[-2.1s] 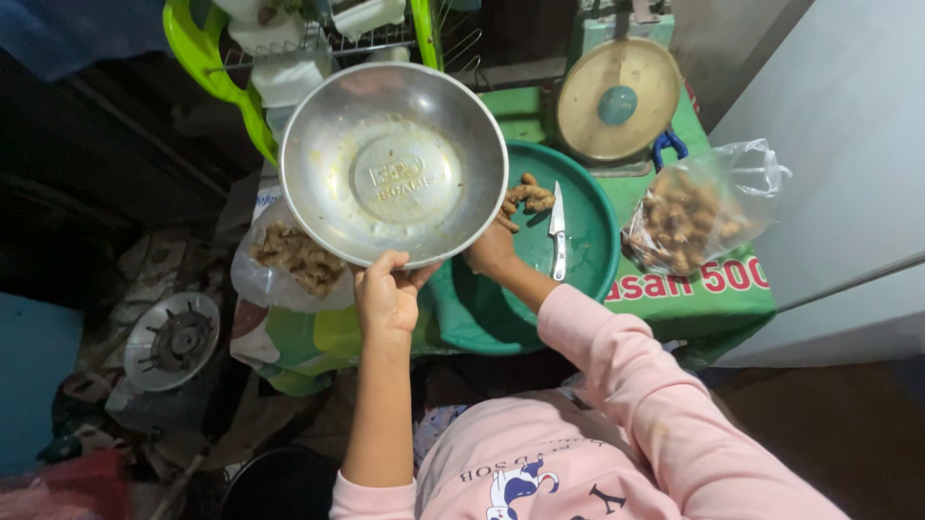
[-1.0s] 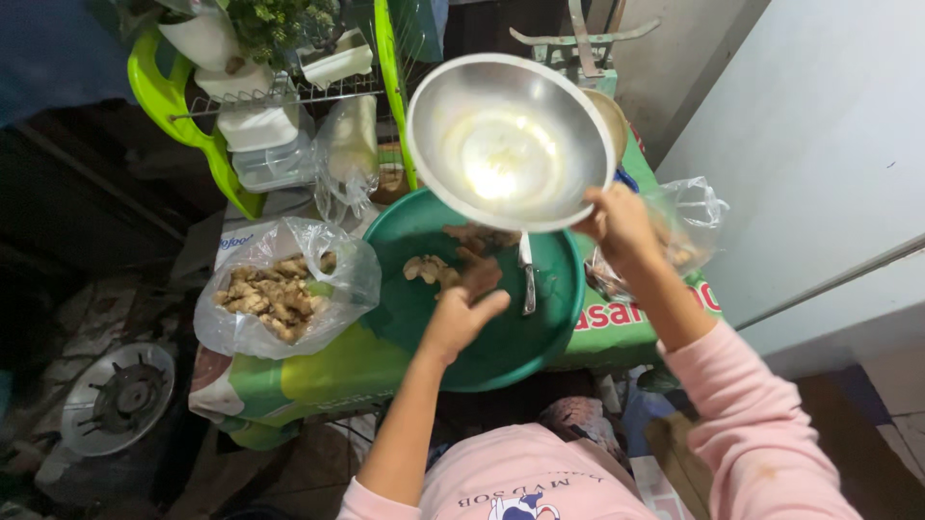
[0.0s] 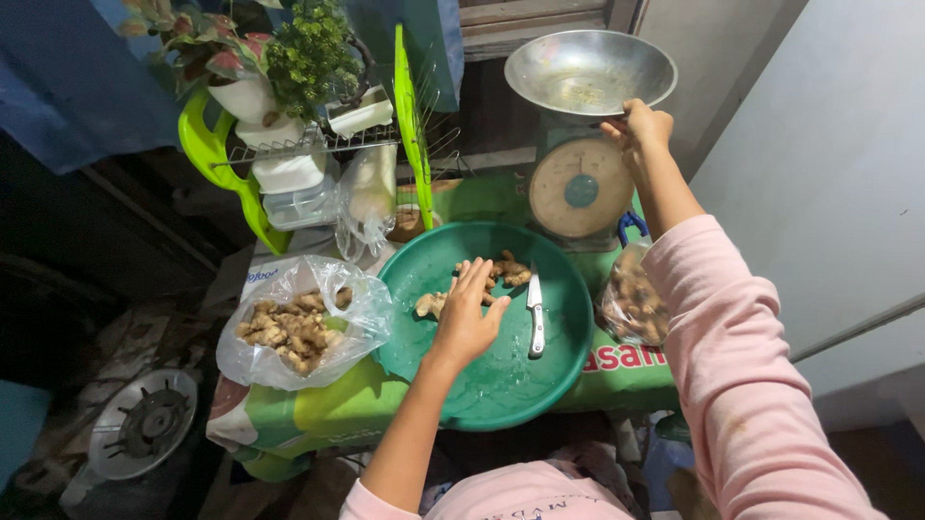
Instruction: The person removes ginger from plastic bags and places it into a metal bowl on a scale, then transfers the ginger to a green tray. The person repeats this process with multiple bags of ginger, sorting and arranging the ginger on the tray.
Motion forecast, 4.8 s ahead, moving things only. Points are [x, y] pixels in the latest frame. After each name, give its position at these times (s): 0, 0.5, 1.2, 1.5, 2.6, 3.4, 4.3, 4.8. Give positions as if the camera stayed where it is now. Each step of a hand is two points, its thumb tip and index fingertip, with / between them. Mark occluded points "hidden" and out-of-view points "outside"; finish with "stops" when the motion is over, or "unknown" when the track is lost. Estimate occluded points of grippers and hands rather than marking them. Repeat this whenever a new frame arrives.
metal scale bowl: [590, 74] [586, 116] [607, 115] [607, 115] [607, 115] [607, 115] [607, 115] hidden
translucent white plastic bag: [302, 321] [302, 321] [302, 321] [302, 321] [272, 328] [291, 333] [308, 343] [301, 333]
curved pale ginger root: [431, 305] [431, 305] [431, 304] [431, 277] stops
dark brown ginger cluster: [503, 272] [503, 272] [483, 270] [497, 259] stops
knobby ginger clump: hidden hidden hidden hidden hidden [293, 332] [342, 332] [468, 323]
left hand: [505, 300]/[488, 262] [504, 310]/[489, 272] [470, 338]/[461, 297] [448, 316]/[455, 281] [283, 348]/[216, 348] [220, 367]/[237, 358] [267, 356]/[240, 352] [438, 345]/[423, 327]
right hand: [628, 102]/[621, 105] [621, 125]/[616, 135] [465, 312]/[458, 277] [480, 297]/[478, 267] [365, 343]/[352, 336] [314, 375]/[297, 322] [350, 305]/[334, 317] [468, 332]/[457, 314]

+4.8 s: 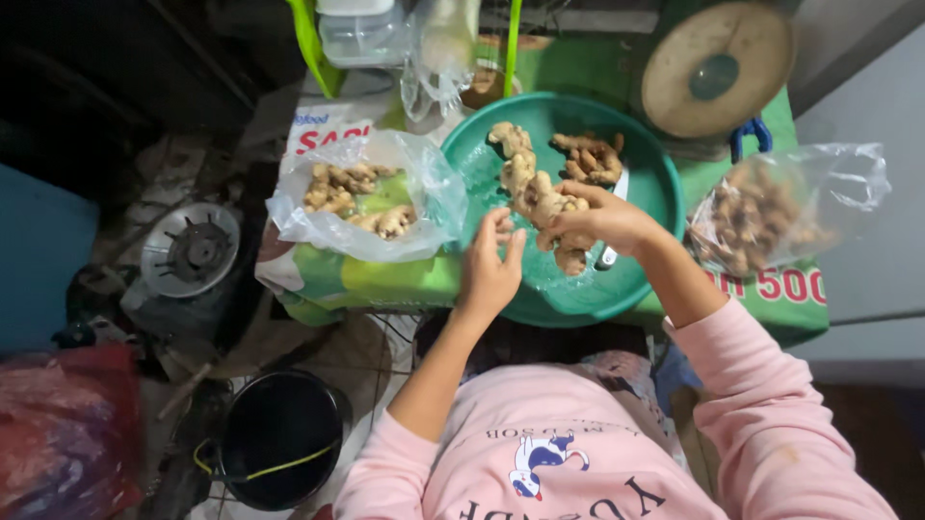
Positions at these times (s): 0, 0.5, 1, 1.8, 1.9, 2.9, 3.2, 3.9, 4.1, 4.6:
translucent white plastic bag: [367, 195] [367, 195] [367, 195] [360, 209] [364, 209] [368, 217] [368, 216] [375, 215] stops
knobby ginger clump: [554, 217] [499, 223] [492, 230] [476, 224] stops
long pale ginger root: hidden hidden hidden hidden hidden [380, 223] [365, 209] [384, 202] [390, 206] [397, 206]
left hand: [517, 234]/[504, 211] [504, 241]/[497, 234] [484, 244]/[470, 222] [368, 269]/[372, 279] [364, 263]/[368, 265] [365, 217]/[356, 208] [344, 211]/[338, 199] [350, 207]/[347, 195] [349, 206]/[346, 193] [361, 201]/[361, 186]
right hand: [554, 227]/[543, 204] [504, 267]/[502, 232] [508, 263]/[511, 231] [396, 219]/[370, 194] [402, 230]/[387, 200] [393, 231]/[384, 221] [387, 210]/[387, 202] [392, 227]/[387, 207] [397, 228]/[387, 204] [408, 217]/[395, 202]

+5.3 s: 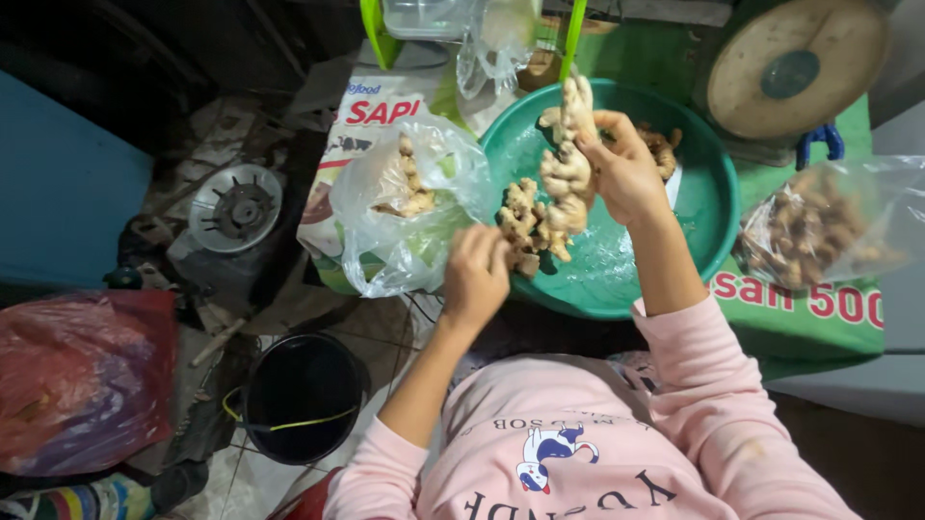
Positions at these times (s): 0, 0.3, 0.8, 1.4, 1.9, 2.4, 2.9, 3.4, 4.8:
long pale ginger root: [569, 159] [566, 214] [547, 235] [543, 239] [557, 224] [557, 224] [557, 224] [557, 224] [533, 190]
short ginger piece: hidden hidden hidden hidden hidden hidden hidden [428, 216] [603, 217]
left hand: [497, 244]/[494, 230] [548, 289]/[523, 250] [550, 291]/[520, 250] [550, 291]/[529, 254] [551, 289]/[536, 261] [549, 284]/[545, 253] [551, 285]/[552, 257] [557, 287]/[545, 259] [507, 215]/[490, 193]
right hand: [580, 139]/[578, 124] [568, 200]/[573, 185] [553, 228]/[554, 208] [559, 241]/[555, 219] [479, 234]/[464, 219] [434, 188]/[436, 165] [433, 177]/[431, 162] [447, 223]/[440, 215] [630, 216]/[613, 218]

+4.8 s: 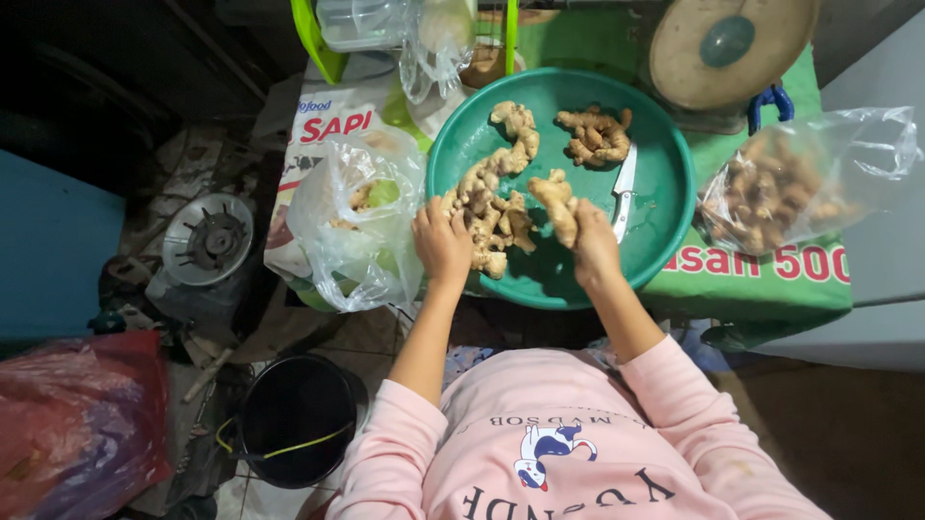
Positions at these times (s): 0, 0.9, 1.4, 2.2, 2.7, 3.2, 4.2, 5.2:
translucent white plastic bag: [358, 217] [358, 217] [342, 209] [364, 211] stops
short ginger piece: [556, 204] [496, 242] [477, 246] stops
pale ginger piece: hidden hidden hidden [350, 209] [377, 199] [493, 201] [486, 199] [486, 199]
left hand: [459, 216]/[438, 196] [458, 244]/[450, 242] [329, 212]/[317, 186] [373, 202]/[363, 179] [398, 217]/[389, 189] [419, 233]/[419, 226] [361, 187]/[357, 177] [369, 205]/[370, 194]
right hand: [580, 200]/[565, 204] [510, 234]/[521, 215] [373, 225]/[341, 198] [398, 205]/[378, 178] [404, 209]/[398, 181] [516, 185]/[515, 177] [512, 198]/[518, 185] [468, 219]/[466, 212]

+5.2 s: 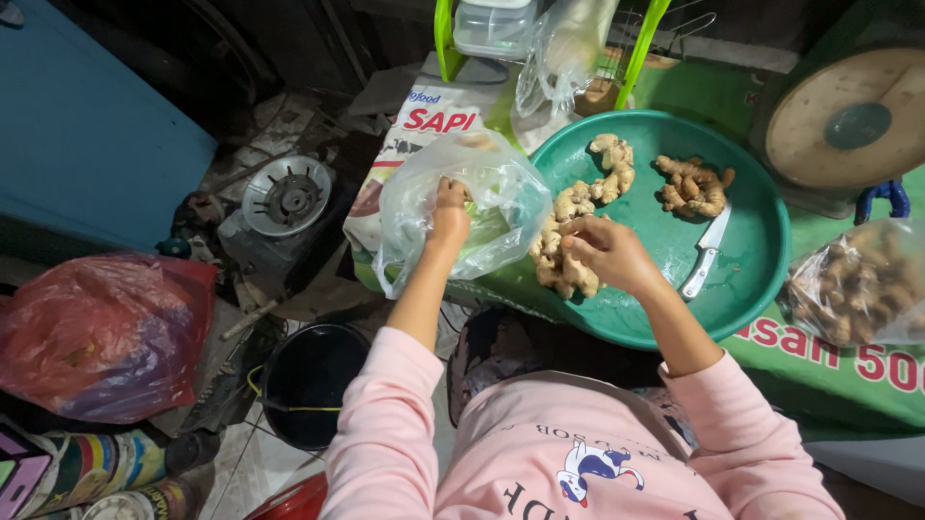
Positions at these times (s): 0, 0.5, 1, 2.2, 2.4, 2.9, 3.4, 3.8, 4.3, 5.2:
translucent white plastic bag: [462, 207] [462, 207] [462, 207] [462, 207] [462, 207] [462, 207] [462, 207] [462, 207] [463, 196] [458, 247]
small ginger piece: [452, 189] [504, 247] [612, 276] [562, 236] stops
left hand: [461, 202]/[465, 192] [493, 258]/[498, 238] [613, 308]/[622, 269] [596, 337]/[599, 331] [573, 326]/[575, 321] [543, 284]/[545, 282] [531, 256]/[530, 254] [530, 260]/[532, 256] [468, 220]/[472, 203] [468, 254]/[465, 244]
right hand: [567, 242]/[564, 234] [548, 259]/[544, 251] [632, 283]/[627, 256] [707, 307]/[716, 310] [686, 329]/[698, 335] [632, 343]/[641, 348] [594, 327]/[608, 330] [584, 335]/[600, 333] [565, 308]/[567, 291] [481, 242]/[476, 237]

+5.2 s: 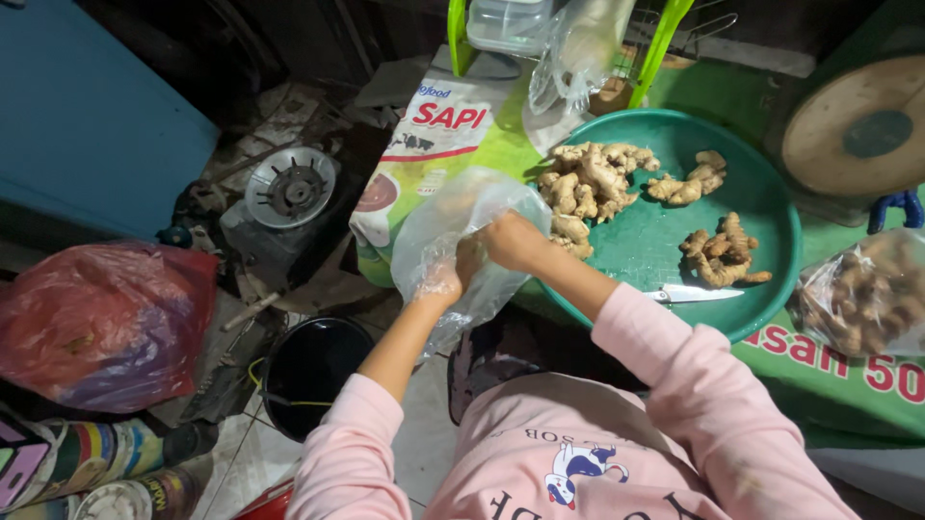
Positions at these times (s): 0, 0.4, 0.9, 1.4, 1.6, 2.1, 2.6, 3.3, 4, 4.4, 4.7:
translucent white plastic bag: [467, 248] [475, 249] [481, 240] [473, 237] [478, 236] [472, 238] [466, 240] [457, 224] [460, 233] [456, 231] [451, 224]
large branched ginger root: hidden [472, 219] [487, 211] [551, 201] [603, 193] [577, 227] stops
left hand: [476, 256]/[472, 245] [454, 231]/[465, 211] [481, 186]/[476, 177] [487, 174]/[486, 177] [484, 174]/[480, 172] [457, 228]/[458, 219] [470, 201]/[455, 183] [502, 229]/[502, 202] [522, 295]/[503, 227] [496, 270]/[500, 232] [497, 258]/[502, 233]
right hand: [490, 244]/[485, 239] [473, 228]/[466, 213] [499, 227]/[490, 200] [566, 195]/[553, 170] [623, 157]/[605, 147] [573, 215]/[588, 191] [564, 214]/[572, 193] [511, 243]/[505, 191] [587, 210]/[607, 196] [571, 226]/[593, 218] [569, 239]/[579, 216]

